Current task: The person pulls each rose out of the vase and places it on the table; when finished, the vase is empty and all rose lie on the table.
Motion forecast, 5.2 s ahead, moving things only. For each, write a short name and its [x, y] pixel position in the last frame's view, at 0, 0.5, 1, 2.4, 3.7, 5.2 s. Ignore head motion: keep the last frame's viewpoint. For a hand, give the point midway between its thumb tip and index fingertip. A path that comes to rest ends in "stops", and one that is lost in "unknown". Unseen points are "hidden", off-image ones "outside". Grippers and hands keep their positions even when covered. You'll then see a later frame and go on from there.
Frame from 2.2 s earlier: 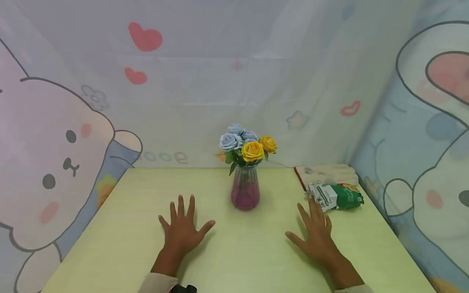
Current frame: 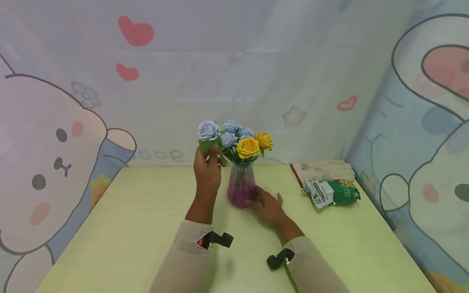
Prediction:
light blue rose: [209, 131] [194, 127] [197, 130] [177, 115] [143, 135] [223, 172]
left hand: [215, 146] [204, 140] [209, 141] [218, 142] [181, 154] [215, 192]

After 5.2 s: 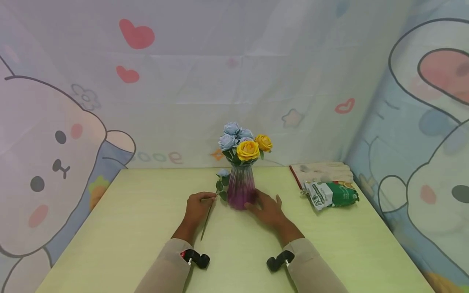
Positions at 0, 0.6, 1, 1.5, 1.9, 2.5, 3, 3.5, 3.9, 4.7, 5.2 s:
light blue rose: [227, 142] [227, 142] [227, 142] [227, 142] [227, 142] [227, 142] [226, 141] [211, 128] [208, 127] [217, 127] [205, 123]
left hand: [215, 193] [217, 193] [217, 193] [217, 180] [220, 160] [226, 147] [226, 145] [212, 135] [209, 132] [215, 145] [216, 145]

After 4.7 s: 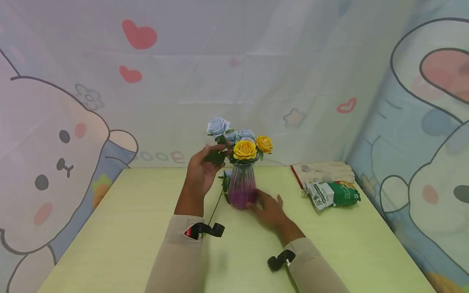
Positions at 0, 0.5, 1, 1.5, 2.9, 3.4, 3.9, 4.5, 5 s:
light blue rose: [218, 127] [206, 123] [196, 124] [202, 123] [157, 136] [141, 136] [168, 138] [208, 160] [212, 167]
left hand: [215, 145] [217, 145] [213, 146] [220, 145] [204, 145] [191, 145] [190, 156] [208, 186] [213, 192]

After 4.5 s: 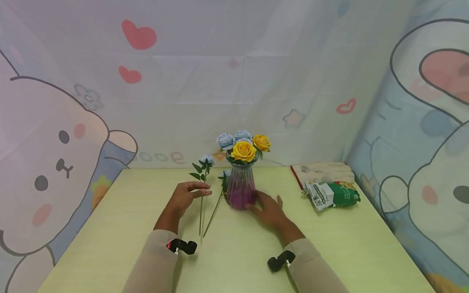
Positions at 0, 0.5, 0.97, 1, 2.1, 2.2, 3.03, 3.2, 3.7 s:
light blue rose: [207, 160] [212, 168] [215, 174] [215, 174] [211, 174] [211, 174] hidden hidden hidden
left hand: [208, 186] [212, 192] [215, 195] [216, 195] [217, 178] [218, 178] [224, 150] [225, 148] [228, 149]

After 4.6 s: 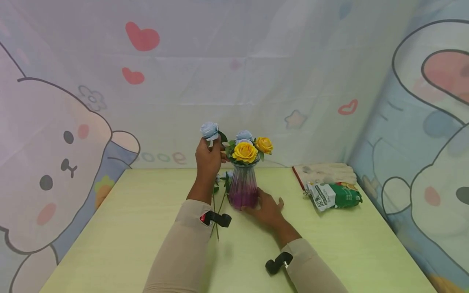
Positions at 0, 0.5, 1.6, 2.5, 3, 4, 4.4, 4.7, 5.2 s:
light blue rose: [210, 130] [197, 130] [191, 132] [151, 158] [151, 172] [199, 168] [197, 177] [199, 178] hidden
left hand: [219, 136] [215, 137] [225, 146] [194, 149] [184, 159] [206, 194] [207, 199] [206, 198] [212, 176]

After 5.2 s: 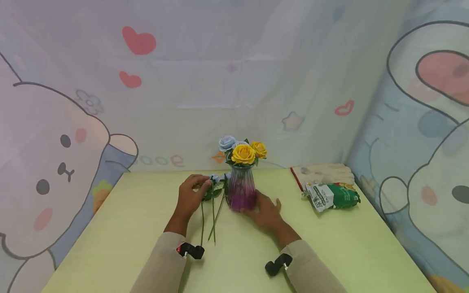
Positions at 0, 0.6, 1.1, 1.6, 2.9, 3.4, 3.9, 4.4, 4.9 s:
light blue rose: [227, 143] [227, 143] [230, 142] [229, 141] [195, 126] [194, 127] [189, 127] [164, 140] [148, 161]
left hand: [211, 178] [224, 154] [227, 150] [228, 152] [214, 145] [224, 153] [221, 149] [205, 150] [186, 157]

